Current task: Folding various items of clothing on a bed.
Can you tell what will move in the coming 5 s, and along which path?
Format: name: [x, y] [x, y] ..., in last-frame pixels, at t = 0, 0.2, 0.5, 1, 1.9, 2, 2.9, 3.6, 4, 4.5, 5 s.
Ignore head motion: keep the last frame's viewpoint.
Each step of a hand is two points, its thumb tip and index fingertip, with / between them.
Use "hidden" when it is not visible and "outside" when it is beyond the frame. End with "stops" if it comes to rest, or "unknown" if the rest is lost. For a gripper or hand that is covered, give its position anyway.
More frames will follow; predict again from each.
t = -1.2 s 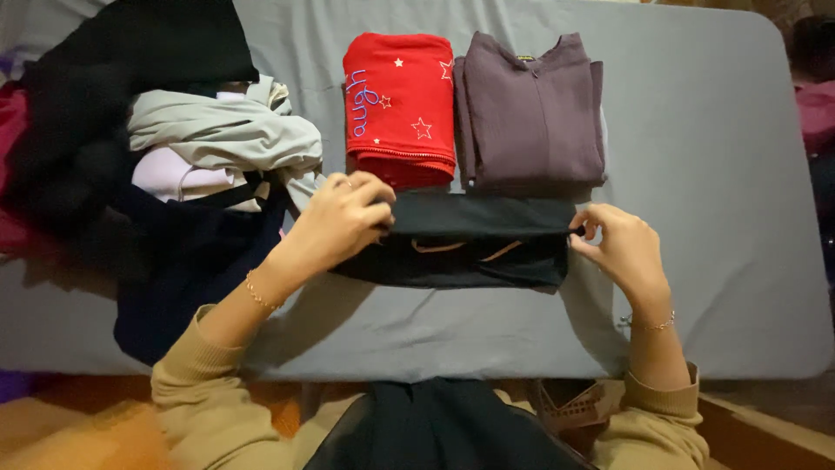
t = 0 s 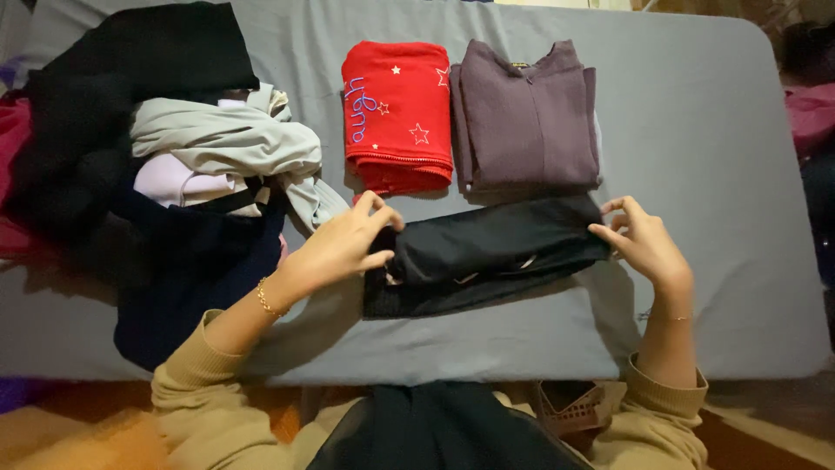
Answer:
black shorts: [485, 253] [484, 253] [484, 252] [489, 254] [500, 256] [508, 251] [448, 269] [449, 270] [450, 270] [447, 267] [454, 281]
left hand: [390, 257]/[392, 231] [391, 255]/[415, 214] [380, 233]/[402, 228] [406, 267]/[420, 258] [448, 341]/[467, 281] [453, 348]/[471, 288] [454, 340]/[454, 306] [442, 300]/[465, 271] [433, 329]/[468, 275] [431, 311]/[461, 270] [433, 304]/[443, 266]
right hand: [593, 226]/[608, 211] [582, 252]/[598, 221] [589, 253]/[605, 224] [595, 229]/[608, 238] [598, 237]/[601, 226] [610, 231]/[619, 220] [420, 290]/[428, 275] [437, 333]/[422, 302] [433, 325]/[425, 304] [421, 305]/[423, 295] [474, 264]/[467, 250]

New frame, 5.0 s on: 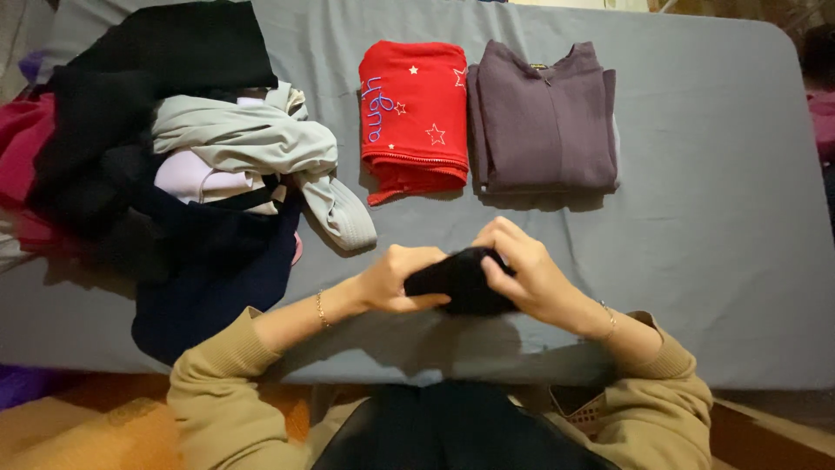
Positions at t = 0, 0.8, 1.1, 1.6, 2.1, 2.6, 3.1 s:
black shorts: [465, 281] [454, 262] [458, 263] [458, 266] [441, 270] [407, 62] [416, 107]
left hand: [443, 303]/[454, 266] [466, 300]/[468, 243] [469, 301]/[473, 246] [448, 253]/[420, 182] [424, 262]/[420, 261] [374, 82]/[368, 86] [386, 111]/[389, 107]
right hand: [485, 263]/[479, 250] [453, 216]/[464, 219] [456, 212]/[465, 216] [456, 223]/[460, 215] [492, 202]/[467, 205] [499, 187]/[477, 196] [492, 187]/[475, 196]

